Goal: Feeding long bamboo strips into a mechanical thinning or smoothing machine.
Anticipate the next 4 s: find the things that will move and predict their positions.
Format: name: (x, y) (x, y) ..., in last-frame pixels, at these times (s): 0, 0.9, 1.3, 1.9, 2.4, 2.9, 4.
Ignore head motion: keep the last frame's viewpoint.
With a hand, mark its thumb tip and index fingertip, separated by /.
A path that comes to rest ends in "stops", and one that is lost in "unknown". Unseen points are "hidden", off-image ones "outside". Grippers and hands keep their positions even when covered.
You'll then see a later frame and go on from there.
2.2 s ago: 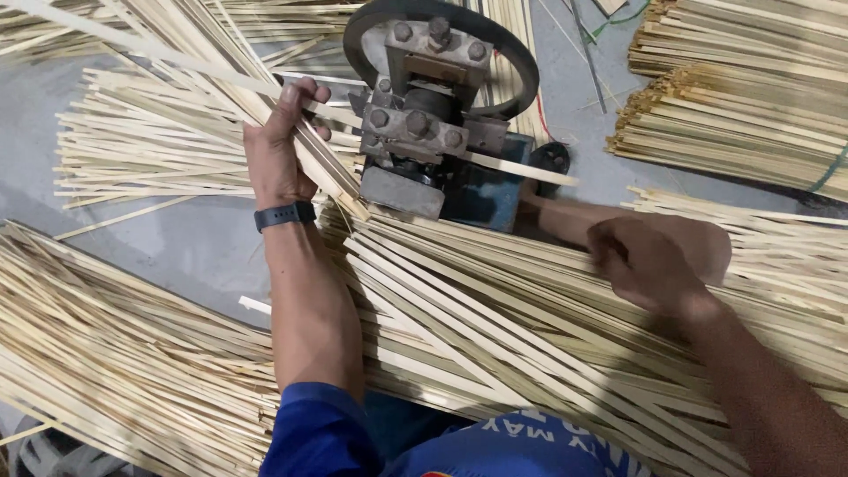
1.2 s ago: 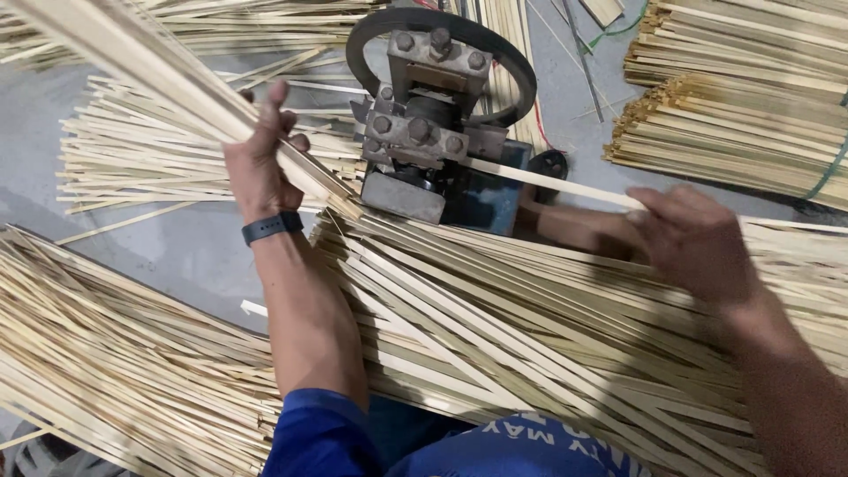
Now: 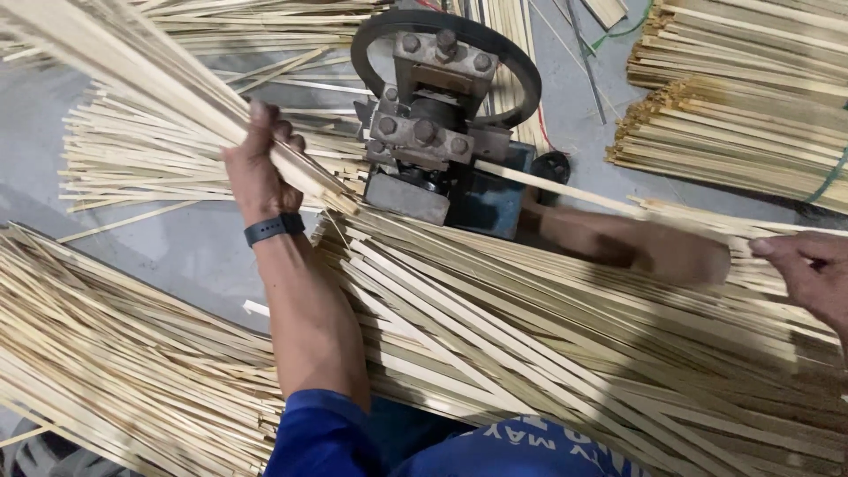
bundle of bamboo strips: (186, 90) (240, 83) (167, 106) (245, 92) (208, 92) (181, 98) (271, 13)
bamboo strip: (689, 228) (188, 64) hidden hidden hidden hidden hidden
bamboo strip: hidden (660, 247) (647, 211) (303, 106) (176, 102) hidden hidden
bamboo strip: hidden hidden hidden hidden (657, 252) (657, 213) hidden
left hand: (251, 102)/(260, 105) (294, 91)/(301, 92) (213, 104)/(237, 116) (300, 99)/(303, 88) (253, 99)/(270, 108) (272, 103)/(271, 97) (301, 8)/(310, 23)
right hand: (757, 248)/(755, 255) (689, 243)/(689, 253) (714, 236)/(711, 231) (564, 269)/(569, 267) (716, 255)/(705, 244) (704, 234)/(709, 227) (604, 264)/(604, 232)

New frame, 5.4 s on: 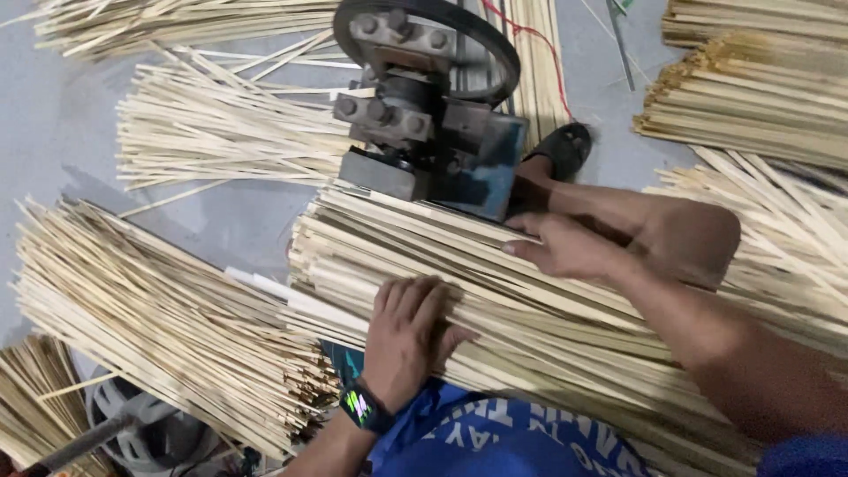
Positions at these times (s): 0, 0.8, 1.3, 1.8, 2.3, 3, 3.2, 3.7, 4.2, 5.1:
bundle of thin bamboo strips: hidden hidden hidden hidden hidden (241, 97) (242, 85) (224, 86) (211, 101) (228, 79)
bamboo strip: hidden (570, 253) (596, 233) (566, 174) (274, 91) hidden hidden hidden hidden hidden
bamboo strip: hidden hidden hidden hidden (643, 241) (590, 185) (474, 148) (248, 92) hidden hidden
bamboo strip: hidden hidden hidden hidden hidden hidden hidden (699, 238) (647, 189) (211, 78)
left hand: (477, 336)/(447, 286) (296, 194)/(277, 188) (233, 92)/(245, 97) (281, 80)/(297, 75) (274, 78)/(288, 62) (251, 76)/(277, 83) (258, 68)/(289, 72) (237, 81)/(272, 81) (228, 81)/(263, 86) (246, 79)/(281, 80)
right hand: (511, 249)/(516, 224) (538, 270)/(551, 261) (602, 230)/(606, 231) (563, 197)/(562, 182) (617, 241)/(610, 232) (561, 231)/(564, 223) (569, 248)/(570, 235) (736, 239)/(739, 247) (704, 216)/(715, 212) (660, 253)/(661, 242)

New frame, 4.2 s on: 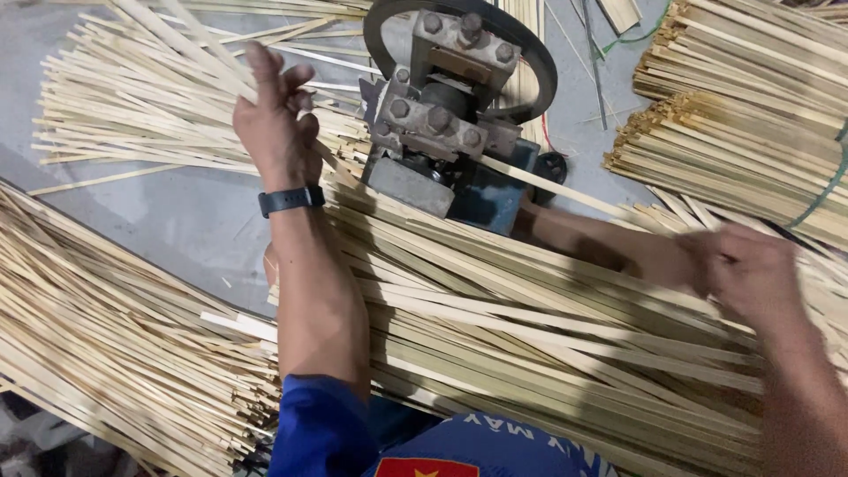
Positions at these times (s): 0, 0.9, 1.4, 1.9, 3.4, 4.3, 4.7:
bundle of thin bamboo strips: (219, 69) (245, 47) (216, 65) (252, 48) (232, 55) (277, 47) (239, 52)
bamboo strip: (636, 217) (225, 43) hidden hidden hidden hidden hidden
bamboo strip: hidden (639, 270) (642, 232) (403, 126) hidden hidden hidden
bamboo strip: hidden hidden hidden hidden (678, 236) (262, 64) (198, 60)
bamboo strip: hidden hidden hidden hidden hidden (583, 278) (630, 287)
left hand: (248, 50)/(278, 63) (269, 51)/(303, 60) (262, 62)/(288, 68) (284, 54)/(319, 65) (255, 61)/(293, 73) (300, 50)/(329, 66) (262, 61)/(291, 72)
right hand: (686, 245)/(692, 242) (648, 276)/(645, 266) (711, 264)/(708, 261) (573, 270)/(573, 265) (743, 258)/(737, 261) (579, 282)/(584, 284) (635, 290)/(635, 284)

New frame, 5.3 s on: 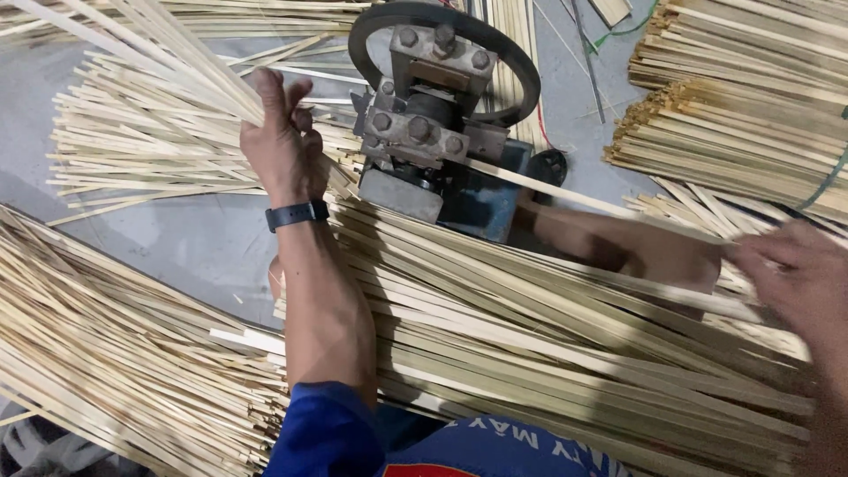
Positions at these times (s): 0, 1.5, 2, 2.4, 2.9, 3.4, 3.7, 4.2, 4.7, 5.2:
bundle of thin bamboo strips: (212, 80) (237, 68) (233, 63) (155, 98) (235, 68) (150, 90) (202, 73) (240, 70) (177, 82) (248, 72)
bamboo strip: hidden (585, 192) (207, 61) hidden hidden hidden hidden hidden hidden hidden
bamboo strip: hidden (638, 274) (694, 223) (614, 198) (289, 85) hidden hidden hidden hidden hidden
bamboo strip: hidden hidden hidden hidden (641, 266) (655, 224) (490, 158) (220, 53) hidden hidden
bamboo strip: hidden hidden hidden hidden hidden hidden hidden (679, 254) (653, 222) (386, 128)
left hand: (254, 73)/(277, 79) (275, 68)/(299, 85) (271, 70)/(297, 83) (187, 95)/(234, 103) (264, 60)/(290, 76) (193, 97)/(234, 97) (235, 72)/(261, 79) (266, 65)/(289, 76) (218, 83)/(251, 89) (287, 66)/(302, 83)
right hand: (740, 254)/(734, 255) (601, 247)/(606, 234) (716, 250)/(717, 238) (603, 233)/(608, 213) (622, 266)/(623, 266) (681, 237)/(687, 236) (572, 262)/(583, 248) (715, 258)/(710, 260) (714, 247)/(709, 242) (569, 276)/(569, 270)

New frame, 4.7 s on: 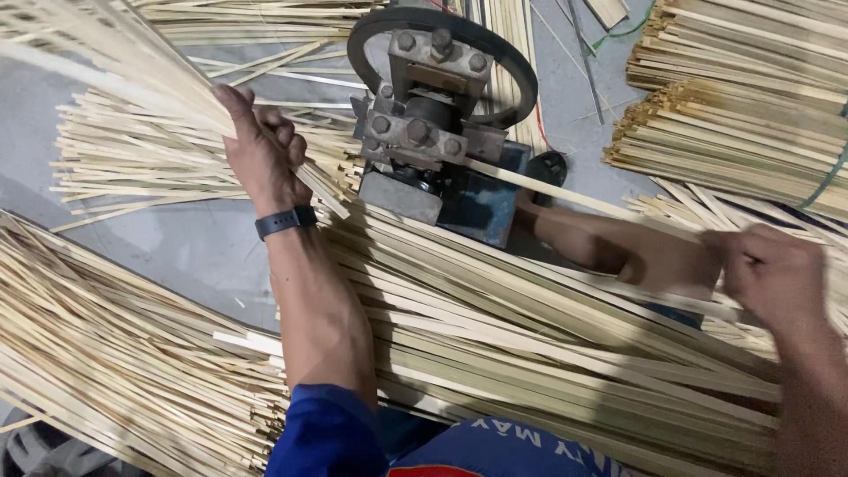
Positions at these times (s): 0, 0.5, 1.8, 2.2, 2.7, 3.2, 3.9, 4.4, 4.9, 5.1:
bundle of thin bamboo strips: (179, 86) (249, 76) (247, 67) (251, 73) (177, 84) (216, 82) (250, 79) (166, 100) (241, 76) (238, 72)
bamboo strip: (649, 223) (386, 131) hidden hidden hidden hidden hidden hidden hidden hidden
bamboo strip: hidden hidden (510, 147) (258, 67) (164, 105) hidden hidden hidden hidden hidden
bamboo strip: hidden hidden hidden (573, 284) (625, 275) (652, 219) (256, 81) hidden hidden hidden
bamboo strip: hidden hidden hidden hidden hidden hidden (690, 256) (597, 201) (286, 85) (219, 57)
bamboo strip: hidden hidden hidden hidden hidden hidden hidden hidden (625, 273) (677, 252)
left hand: (220, 87)/(252, 93) (288, 71)/(302, 87) (284, 63)/(296, 73) (283, 65)/(298, 74) (213, 81)/(241, 87) (260, 76)/(276, 94) (288, 71)/(301, 83) (207, 99)/(240, 103) (275, 70)/(297, 83) (274, 70)/(293, 83)
right hand: (710, 247)/(705, 242) (567, 277)/(568, 271) (552, 262)/(553, 241) (558, 281)/(559, 274) (639, 290)/(640, 279) (703, 256)/(707, 248) (682, 276)/(682, 267) (594, 241)/(601, 212) (604, 274)/(608, 273) (719, 260)/(718, 264)

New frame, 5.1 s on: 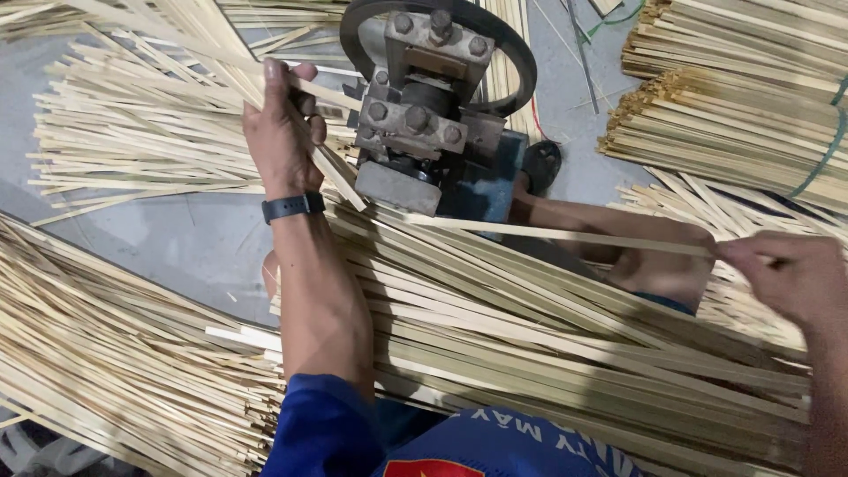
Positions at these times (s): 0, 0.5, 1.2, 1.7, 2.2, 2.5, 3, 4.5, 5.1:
bundle of thin bamboo strips: (232, 66) (175, 86) (252, 74) (180, 70) (219, 71) (250, 69) (226, 74) (143, 101) (242, 67)
bamboo strip: (676, 248) (647, 213) (199, 62) hidden hidden hidden hidden hidden hidden
bamboo strip: hidden hidden (595, 284) (661, 263) (629, 200) (469, 148) (200, 65) hidden hidden
bamboo strip: hidden hidden hidden hidden hidden hidden hidden (641, 215) (283, 74)
left hand: (269, 64)/(289, 78) (221, 83)/(249, 100) (288, 69)/(297, 80) (222, 71)/(250, 77) (272, 67)/(279, 81) (289, 60)/(292, 74) (264, 71)/(280, 79) (182, 99)/(213, 93) (279, 60)/(295, 68)
right hand: (718, 256)/(716, 260) (693, 261)/(699, 231) (585, 283)/(592, 288) (700, 277)/(689, 273) (672, 243)/(676, 223) (578, 264)/(588, 265) (756, 244)/(755, 253) (698, 235)/(694, 232) (590, 302)/(587, 289)

